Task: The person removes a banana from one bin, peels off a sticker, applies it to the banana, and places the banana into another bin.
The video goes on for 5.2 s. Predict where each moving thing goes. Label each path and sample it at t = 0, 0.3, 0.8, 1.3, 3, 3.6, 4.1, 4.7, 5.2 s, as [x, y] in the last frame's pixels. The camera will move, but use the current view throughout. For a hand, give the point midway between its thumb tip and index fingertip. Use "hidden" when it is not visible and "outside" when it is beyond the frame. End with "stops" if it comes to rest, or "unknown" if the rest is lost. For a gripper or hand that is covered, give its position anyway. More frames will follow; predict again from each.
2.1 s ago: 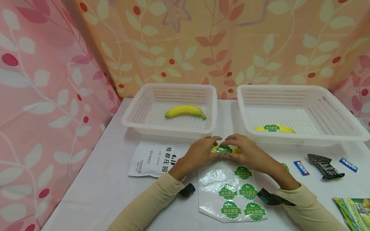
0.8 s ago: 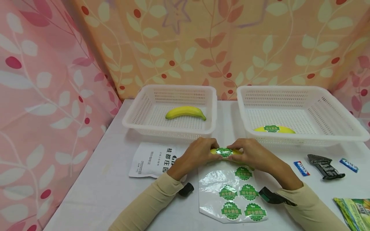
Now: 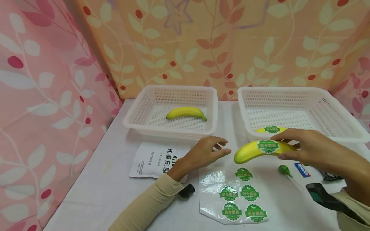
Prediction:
yellow banana: [268, 148] [292, 139] [295, 133] [292, 125] hidden [269, 123] stops
left hand: [229, 148] [238, 146] [252, 127] [253, 124] [252, 124] [251, 124] [251, 124] [245, 134] [187, 115]
right hand: [276, 151] [301, 142] [302, 136] [299, 129] unknown

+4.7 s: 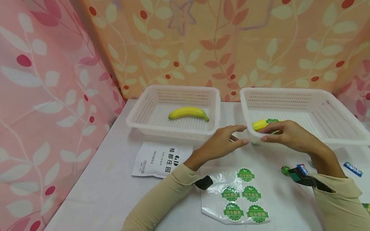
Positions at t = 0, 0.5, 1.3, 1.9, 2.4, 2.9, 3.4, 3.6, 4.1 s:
left hand: [248, 135] [190, 115] [137, 112] [135, 116] stops
right hand: [259, 137] [260, 137] [259, 137] [259, 137] [256, 131] [226, 115] [201, 112] [194, 109] [188, 106]

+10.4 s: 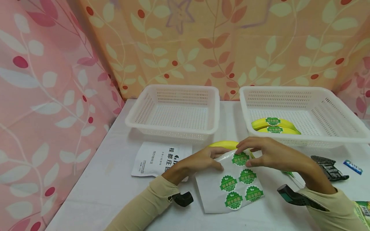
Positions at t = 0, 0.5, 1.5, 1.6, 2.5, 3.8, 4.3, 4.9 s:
yellow banana: [230, 145] [230, 145] [230, 145] [230, 145] [229, 148] [227, 153] stops
white sheet of green stickers: [230, 181] [229, 180] [234, 195] stops
round green sticker: [241, 158] [241, 157] [237, 152] [233, 152] [229, 148] [225, 153] stops
left hand: [230, 163] [230, 162] [235, 158] [233, 152] [224, 148] [223, 153] [222, 156] [220, 157]
right hand: [240, 162] [241, 164] [238, 152] [236, 154] [232, 147] [225, 156] [224, 157] [228, 159]

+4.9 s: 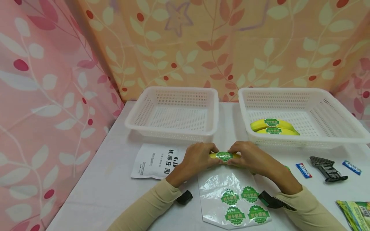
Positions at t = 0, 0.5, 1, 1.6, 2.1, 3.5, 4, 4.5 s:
yellow banana: [226, 157] [237, 158] [286, 139] [293, 134] [290, 129] hidden hidden [272, 116]
round green sticker: [224, 157] [237, 157] [287, 138] [294, 133] [291, 128] hidden hidden [269, 115]
left hand: [219, 158] [222, 150] [229, 149] [252, 127] stops
right hand: [228, 160] [243, 160] [296, 143] [301, 137] [299, 133] unknown

